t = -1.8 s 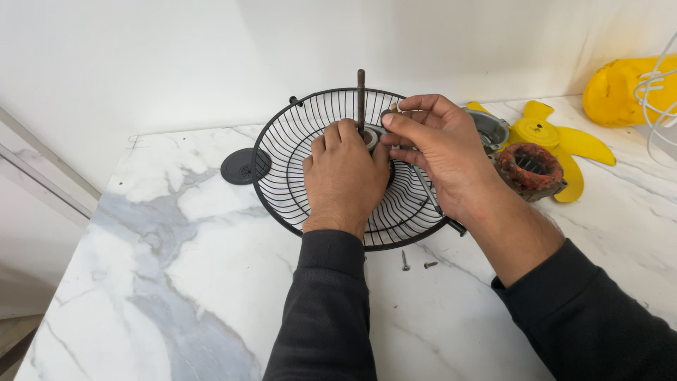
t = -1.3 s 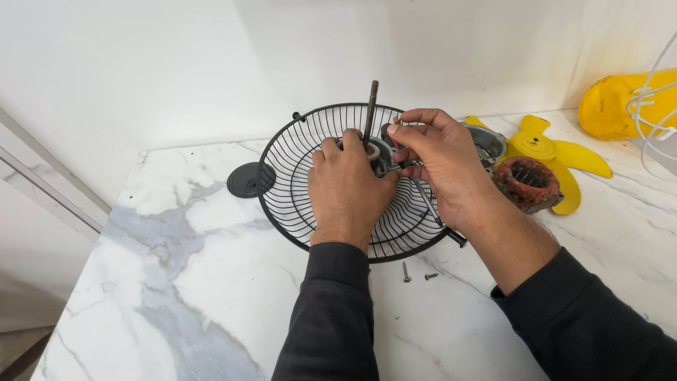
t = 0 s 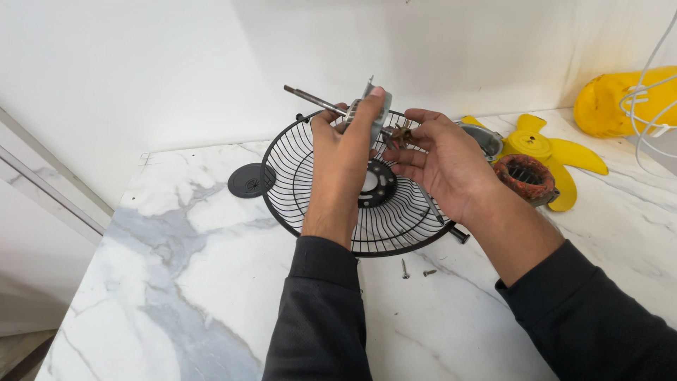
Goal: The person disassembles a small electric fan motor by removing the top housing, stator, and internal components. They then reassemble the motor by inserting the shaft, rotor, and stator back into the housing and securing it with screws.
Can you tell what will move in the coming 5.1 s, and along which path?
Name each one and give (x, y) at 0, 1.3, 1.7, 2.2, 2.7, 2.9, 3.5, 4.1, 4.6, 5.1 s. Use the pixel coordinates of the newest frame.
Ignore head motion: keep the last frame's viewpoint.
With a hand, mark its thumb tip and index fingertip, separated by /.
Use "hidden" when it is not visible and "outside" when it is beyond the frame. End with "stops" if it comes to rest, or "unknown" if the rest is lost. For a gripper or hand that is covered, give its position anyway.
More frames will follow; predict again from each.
rotor with steel shaft: (349, 113) (355, 113) (366, 113) (380, 110) (370, 92) (374, 96) (392, 100) (401, 101) (404, 97) (373, 107)
silver motor housing cover: (378, 114) (382, 115) (385, 115) (398, 107) (402, 111) (404, 100) (408, 94) (422, 91) (423, 91) (404, 100)
small brown retainer clip: (400, 138) hidden hidden (394, 163) (400, 159) (402, 150) (406, 146) hidden hidden hidden
left hand: (375, 95)/(340, 114) (346, 89)/(348, 100) (351, 90)/(355, 96) (370, 91)/(367, 88) (352, 76)/(353, 79) (358, 77)/(356, 80) (376, 82)/(376, 79) (377, 78)/(381, 70) (385, 88)/(362, 69) (382, 96)/(353, 99)
right hand: (419, 126)/(402, 113) (387, 125)/(403, 151) (388, 128)/(396, 154) (431, 99)/(388, 144) (440, 81)/(390, 136) (446, 77)/(390, 131) (439, 77)/(390, 129) (466, 72)/(396, 127) (449, 72)/(400, 127) (395, 99)/(389, 116)

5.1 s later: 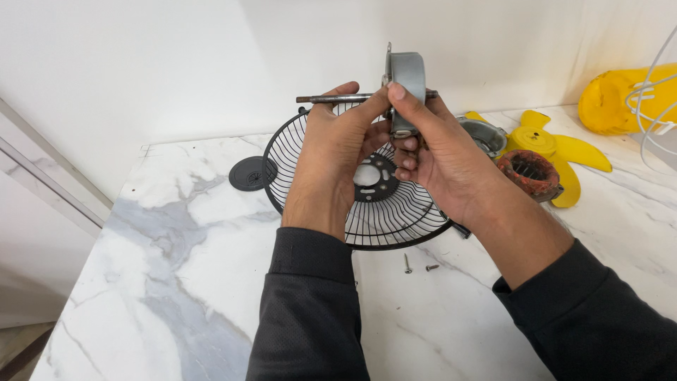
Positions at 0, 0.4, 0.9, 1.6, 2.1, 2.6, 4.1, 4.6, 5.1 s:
rotor with steel shaft: (376, 98) (382, 101) (380, 95) (406, 81) (392, 83) (358, 127) (329, 168) (329, 168) hidden
silver motor housing cover: (406, 91) (407, 83) (430, 73) (437, 75) (427, 79) (413, 85) (391, 115) (395, 113) (389, 116)
left hand: (385, 86)/(355, 91) (371, 80)/(379, 107) (368, 78)/(368, 100) (420, 92)/(375, 46) (405, 82)/(352, 52) (355, 97)/(321, 116) (383, 107)/(362, 93) (389, 109)/(369, 94) (381, 120)/(363, 101)
right hand: (398, 89)/(391, 108) (400, 84)/(395, 89) (462, 54)/(421, 111) (488, 57)/(432, 112) (447, 66)/(420, 115) (386, 104)/(430, 70) (381, 142)/(408, 97) (387, 140)/(413, 96) (377, 147)/(413, 97)

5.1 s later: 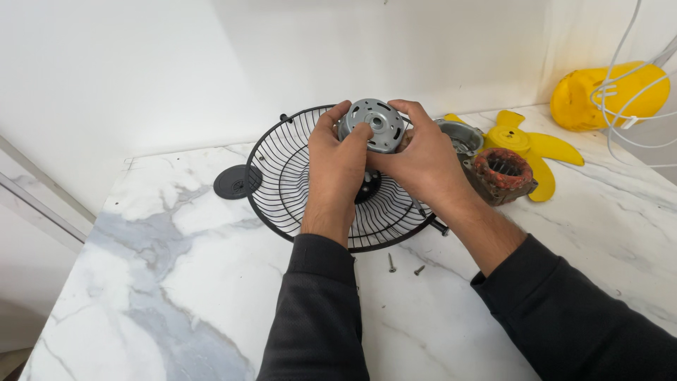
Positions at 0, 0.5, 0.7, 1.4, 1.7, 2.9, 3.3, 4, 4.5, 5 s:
silver motor housing cover: (372, 126) (365, 126) (367, 126) (366, 123) (362, 126) (361, 133) (365, 127) (370, 151) (368, 146) (371, 141)
small brown retainer clip: hidden (418, 127) (421, 126) (410, 141) (409, 142) (398, 119) (387, 121) (384, 125) (381, 121) (385, 117)
left hand: (364, 131)/(347, 112) (347, 131)/(333, 108) (346, 133)/(331, 107) (352, 129)/(327, 101) (349, 131)/(329, 103) (354, 130)/(326, 108) (362, 128)/(329, 105) (356, 117)/(328, 111) (344, 117)/(307, 112) (342, 116)/(311, 111)
right hand: (362, 157)/(395, 107) (377, 125)/(401, 101) (386, 116)/(391, 113) (392, 112)/(401, 128) (392, 110)/(400, 128) (397, 124)/(397, 107) (387, 135)/(389, 106) (379, 140)/(387, 112) (380, 131)/(378, 118) (383, 132)/(389, 99)

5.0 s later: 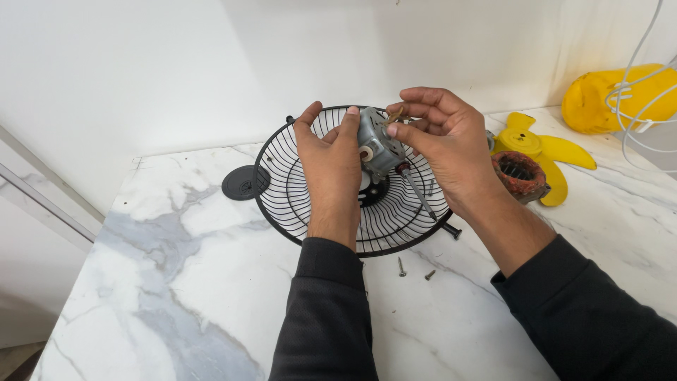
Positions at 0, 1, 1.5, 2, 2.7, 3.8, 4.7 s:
small brown retainer clip: (395, 116) (393, 124) (393, 122) (396, 126) (391, 128) stops
left hand: (351, 114)/(318, 110) (349, 116)/(359, 108) (350, 114)/(354, 102) (357, 119)/(338, 103) (359, 114)/(327, 102) (361, 109)/(332, 92) (361, 109)/(340, 95)
right hand: (392, 131)/(399, 98) (390, 136)/(393, 117) (391, 136)/(390, 117) (390, 138)/(389, 120) (388, 142)/(384, 124) (382, 138)/(383, 120) (386, 144)/(383, 127)

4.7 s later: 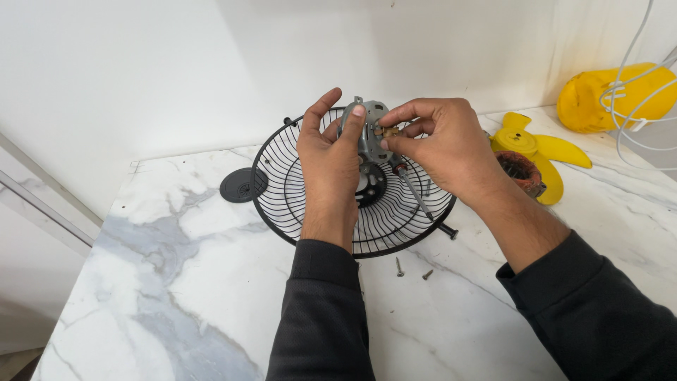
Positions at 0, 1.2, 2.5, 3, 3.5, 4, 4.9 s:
silver motor housing cover: (369, 131) (372, 143) (373, 144) (373, 137) (379, 135) (385, 147) (378, 133)
small brown retainer clip: (389, 132) (384, 139) (390, 126) (390, 127) (399, 120) (399, 113) (399, 109)
left hand: (360, 110)/(339, 96) (358, 109)/(364, 112) (348, 111)/(331, 102) (363, 117)/(319, 91) (365, 115)/(315, 90) (370, 110)/(320, 92) (364, 113)/(327, 87)
right hand: (385, 145)/(382, 127) (379, 156)/(378, 135) (388, 138)/(387, 110) (389, 134)/(389, 112) (395, 129)/(402, 106) (394, 125)/(404, 106) (394, 122)/(402, 101)

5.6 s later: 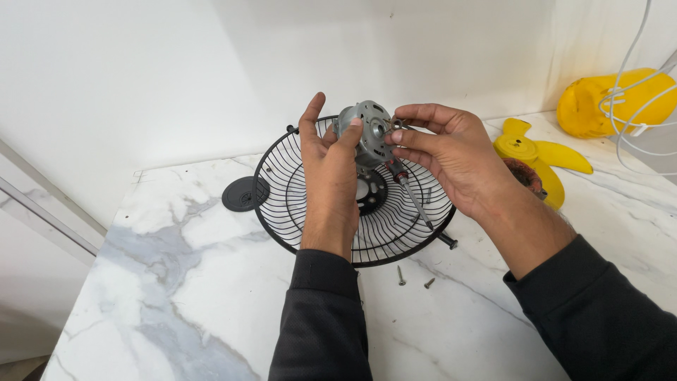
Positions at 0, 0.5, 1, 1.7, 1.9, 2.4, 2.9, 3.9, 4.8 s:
silver motor housing cover: (369, 133) (368, 134) (370, 133) (368, 132) (368, 132) (368, 130) (372, 131) (374, 128) (353, 120)
small brown retainer clip: (398, 125) (384, 126) (387, 123) (389, 129) (391, 130) (392, 131) (395, 129) stops
left hand: (356, 123)/(318, 101) (356, 122)/(320, 101) (352, 122)/(318, 101) (363, 130)/(326, 99) (363, 130)/(327, 99) (364, 131)/(336, 97) (365, 132)/(342, 97) (367, 122)/(347, 96) (310, 118)/(306, 102)
right hand: (399, 133)/(395, 114) (384, 141)/(385, 124) (395, 126)/(385, 124) (399, 129)/(391, 129) (399, 133)/(389, 127) (401, 128)/(393, 131) (402, 118)/(395, 138) (405, 118)/(397, 141) (398, 128)/(409, 130)

